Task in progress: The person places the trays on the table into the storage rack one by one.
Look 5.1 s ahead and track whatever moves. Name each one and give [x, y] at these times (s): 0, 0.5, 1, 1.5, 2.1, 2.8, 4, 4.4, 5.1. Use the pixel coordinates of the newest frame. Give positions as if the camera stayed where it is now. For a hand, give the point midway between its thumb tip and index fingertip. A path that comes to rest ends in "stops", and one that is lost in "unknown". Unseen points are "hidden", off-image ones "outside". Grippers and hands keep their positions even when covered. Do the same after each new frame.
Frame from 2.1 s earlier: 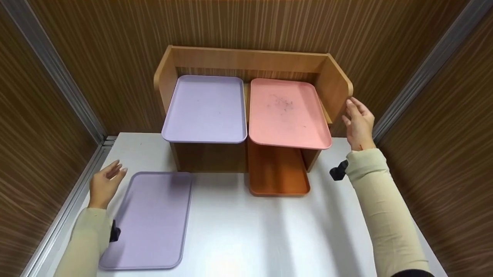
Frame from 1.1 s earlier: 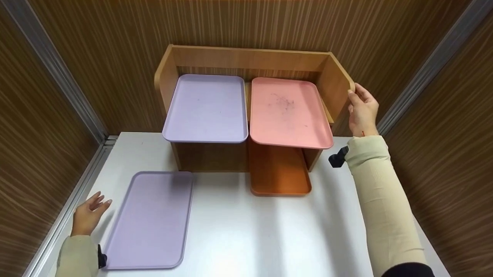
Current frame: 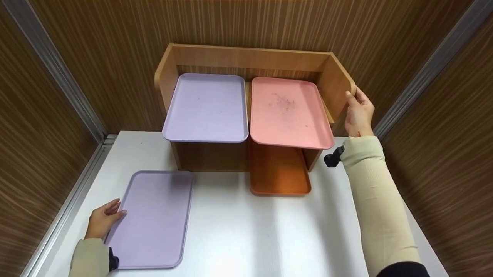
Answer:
lavender tray: [151, 218] [151, 218] [159, 217] [167, 214] [179, 214] [209, 188] [221, 152] [219, 155] [221, 157]
left hand: [127, 203] [124, 212] [131, 206] [140, 202] [151, 199] [179, 177] [194, 144] [193, 143] [197, 145]

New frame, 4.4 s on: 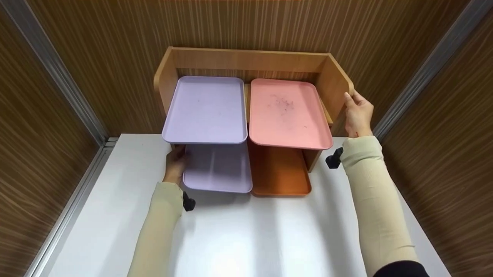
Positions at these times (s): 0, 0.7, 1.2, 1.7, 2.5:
left hand: [193, 144] [196, 147] [200, 145] [196, 150] [195, 158]

